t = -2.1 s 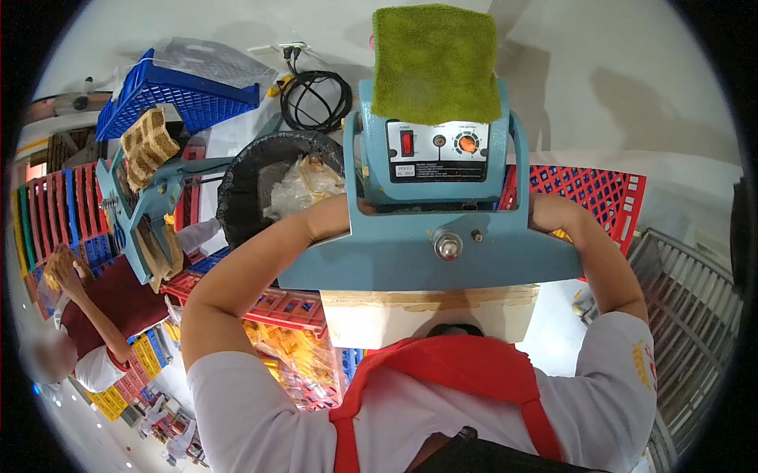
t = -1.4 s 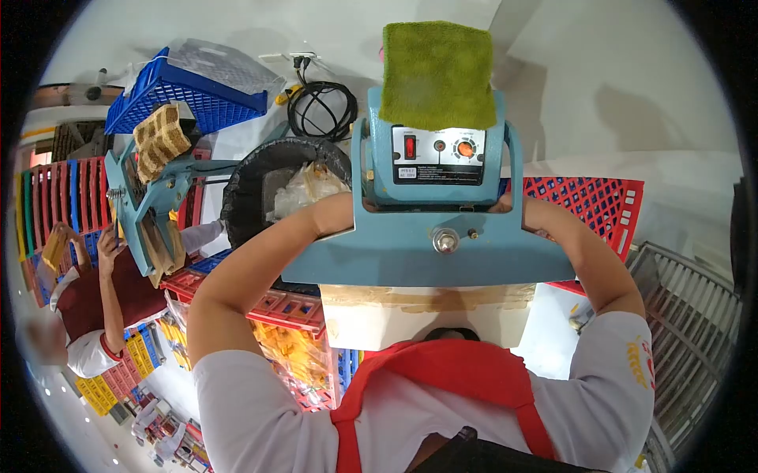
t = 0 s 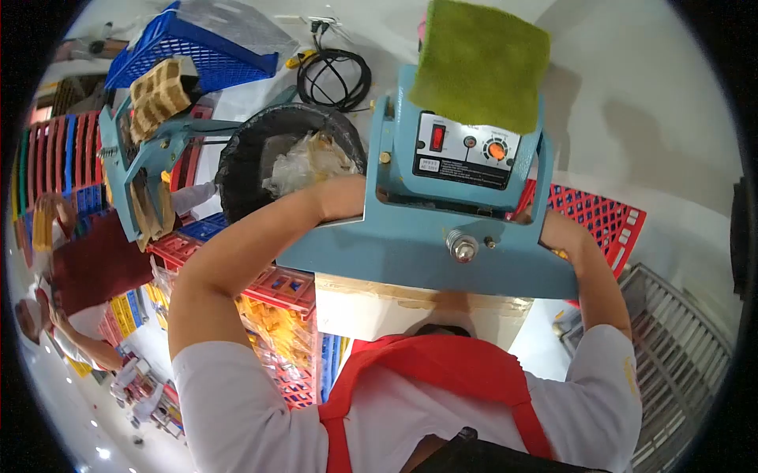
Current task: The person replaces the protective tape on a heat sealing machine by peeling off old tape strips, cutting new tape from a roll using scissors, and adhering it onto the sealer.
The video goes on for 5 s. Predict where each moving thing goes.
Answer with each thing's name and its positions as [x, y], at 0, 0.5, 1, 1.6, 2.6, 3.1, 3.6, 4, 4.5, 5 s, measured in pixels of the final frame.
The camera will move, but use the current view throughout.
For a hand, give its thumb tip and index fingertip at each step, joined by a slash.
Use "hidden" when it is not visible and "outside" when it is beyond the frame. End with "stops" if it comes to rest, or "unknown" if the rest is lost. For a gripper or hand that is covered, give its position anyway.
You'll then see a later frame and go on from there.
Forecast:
long tan tape strip: hidden [244, 327] [244, 327] [233, 324] outside [282, 447] [406, 352] [422, 335] [415, 333] [405, 359]
left hand: [387, 210]/[389, 205] [158, 323]/[153, 308] [272, 380]/[282, 381] [252, 317]/[247, 318] outside [189, 424]/[177, 412] [293, 313]/[287, 293] [309, 302]/[293, 277] [306, 327]/[302, 313] [301, 347]/[295, 333]
right hand: [514, 235]/[510, 235] [532, 204]/[524, 202] [538, 193]/[530, 192] [598, 307]/[605, 285] outside [424, 427]/[431, 420] [537, 342]/[535, 340] [534, 327]/[531, 322] [525, 313]/[526, 308] [523, 329]/[526, 332]

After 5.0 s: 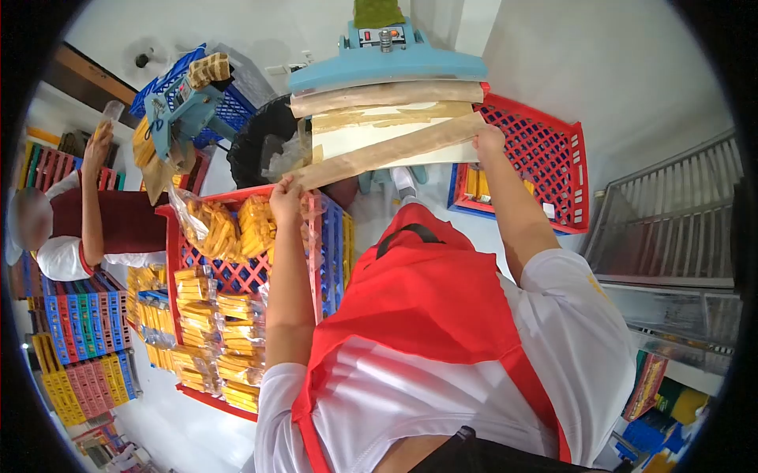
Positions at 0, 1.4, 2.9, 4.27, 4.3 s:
long tan tape strip: [388, 151] [415, 128] [400, 112] [380, 96] [381, 97]
left hand: [298, 183]/[294, 175] [377, 97]/[382, 98] [399, 134]/[397, 115] [314, 120]/[305, 114] [315, 120]/[302, 117]
right hand: [476, 130]/[479, 128] [480, 116]/[484, 116] [460, 87]/[459, 85] [471, 89]/[469, 88] [469, 90]/[468, 90]

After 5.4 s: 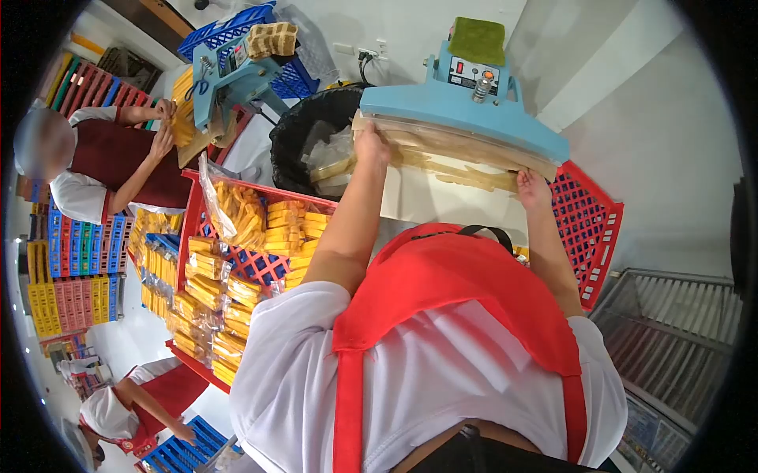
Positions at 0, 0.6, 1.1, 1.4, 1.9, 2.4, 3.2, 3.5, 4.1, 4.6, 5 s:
long tan tape strip: [450, 148] [453, 150] [457, 157] [450, 159] [499, 129] [489, 68] [281, 310] [244, 351] [206, 353] [202, 354] [187, 347]
left hand: [372, 120]/[371, 114] [376, 127]/[349, 125] [384, 125]/[378, 117] [365, 138]/[365, 132] [466, 178]/[470, 172] [494, 155]/[498, 141] [250, 319]/[232, 308] [217, 363]/[196, 361] [197, 357]/[180, 353] [192, 361]/[183, 354] [174, 354]/[167, 347]
right hand: [530, 167]/[529, 165] [533, 167]/[532, 165] [531, 166]/[530, 166] [529, 176]/[528, 176] [521, 114]/[512, 110] [521, 76]/[510, 74] [432, 224]/[424, 198] [431, 222]/[423, 198] [303, 321]/[300, 320] stops

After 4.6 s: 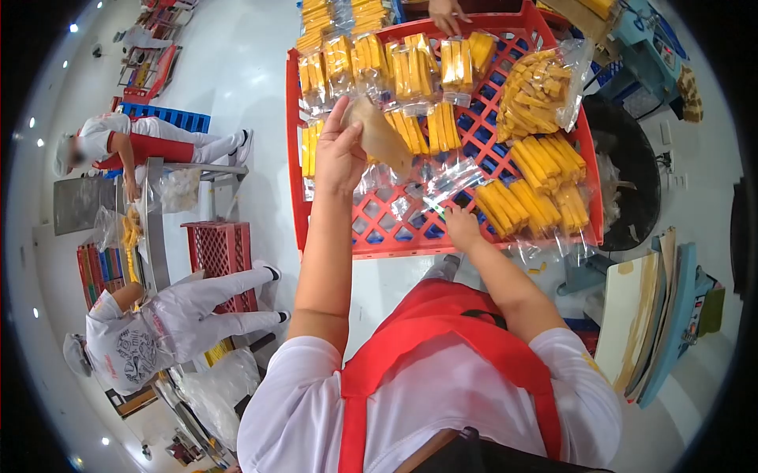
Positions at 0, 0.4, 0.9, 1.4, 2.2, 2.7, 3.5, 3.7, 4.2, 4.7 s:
long tan tape strip: [379, 134] [381, 106] [604, 114] [733, 232] [728, 206] [720, 200] [711, 220] [710, 225] [704, 229] [695, 202]
green-handled scissors: [438, 210] [451, 222] [600, 249] [674, 279] [689, 265] [681, 254] [676, 251] [679, 248] [682, 247] [671, 246]
left hand: [358, 123]/[351, 99] [354, 89]/[348, 68] [605, 72]/[599, 36] unknown
right hand: [452, 221]/[452, 214] [462, 232]/[459, 225] [617, 303]/[607, 259] [681, 337]/[686, 283] [697, 302]/[705, 263] [690, 286]/[698, 256] [686, 280]/[692, 253] [690, 275]/[693, 248] [694, 275]/[696, 248] [681, 276]/[686, 250]

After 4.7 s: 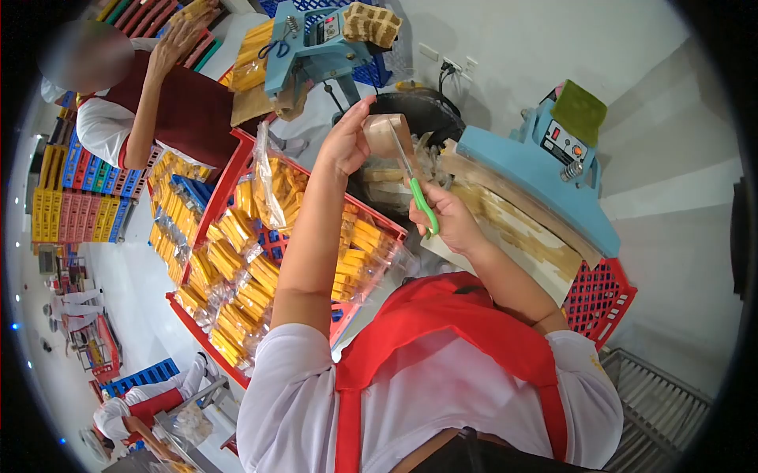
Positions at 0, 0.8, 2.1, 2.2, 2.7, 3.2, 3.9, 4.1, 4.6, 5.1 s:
green-handled scissors: [415, 186] [413, 186] [413, 186] [412, 186] [410, 192] [409, 182] [403, 173] [403, 172] [402, 165] [402, 159]
left hand: [367, 106]/[377, 100] [385, 139]/[372, 100] [374, 126]/[366, 105] [369, 129]/[363, 117] [382, 137]/[374, 111] [392, 142]/[374, 112] [368, 117]/[376, 106] [380, 123]/[379, 104] [387, 136]/[376, 111] [387, 152]/[377, 124]
right hand: [414, 215]/[408, 183] [410, 216]/[405, 183] [408, 217]/[405, 185] [408, 216]/[405, 185] [407, 223]/[404, 190] [402, 210]/[400, 181] [397, 201]/[396, 173] [397, 201]/[398, 171] [394, 189]/[395, 162] [394, 180]/[393, 159]

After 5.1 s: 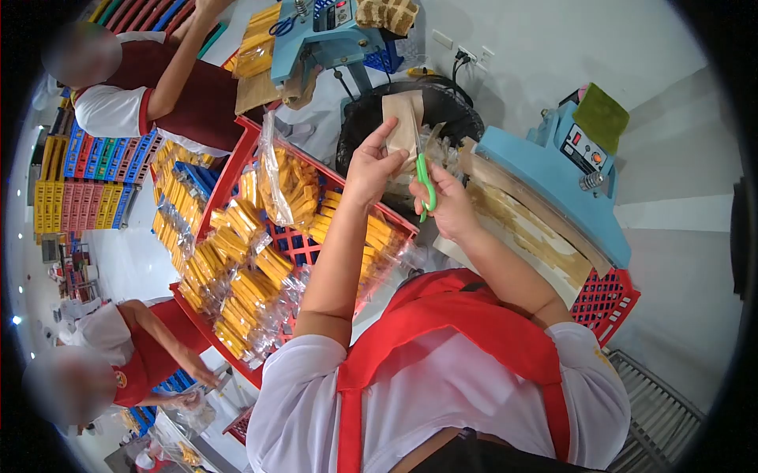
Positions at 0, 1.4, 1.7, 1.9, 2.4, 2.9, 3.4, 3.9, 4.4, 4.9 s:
long tan tape strip: [402, 128] [396, 124] [390, 120] [388, 119] [390, 120] [396, 120] [394, 126] [380, 136] [281, 179] [512, 224]
green-handled scissors: [422, 163] [415, 170] [411, 175] [411, 178] [412, 172] [413, 154] [410, 144] [416, 161] [614, 170] [607, 189]
left hand: [405, 154]/[395, 121] [403, 151]/[390, 116] [379, 122]/[383, 108] [388, 124]/[388, 104] [400, 142]/[392, 110] [404, 149]/[400, 119] [402, 151]/[400, 125] [386, 153]/[380, 126] [261, 168]/[237, 134] [514, 252]/[526, 180]
right hand: [413, 186]/[411, 162] [406, 197]/[406, 167] [405, 206]/[405, 173] [405, 209]/[405, 176] [404, 200]/[405, 172] [405, 177]/[404, 155] [403, 161]/[401, 151] [403, 171]/[406, 165] [610, 200]/[614, 170] [605, 203]/[607, 198]

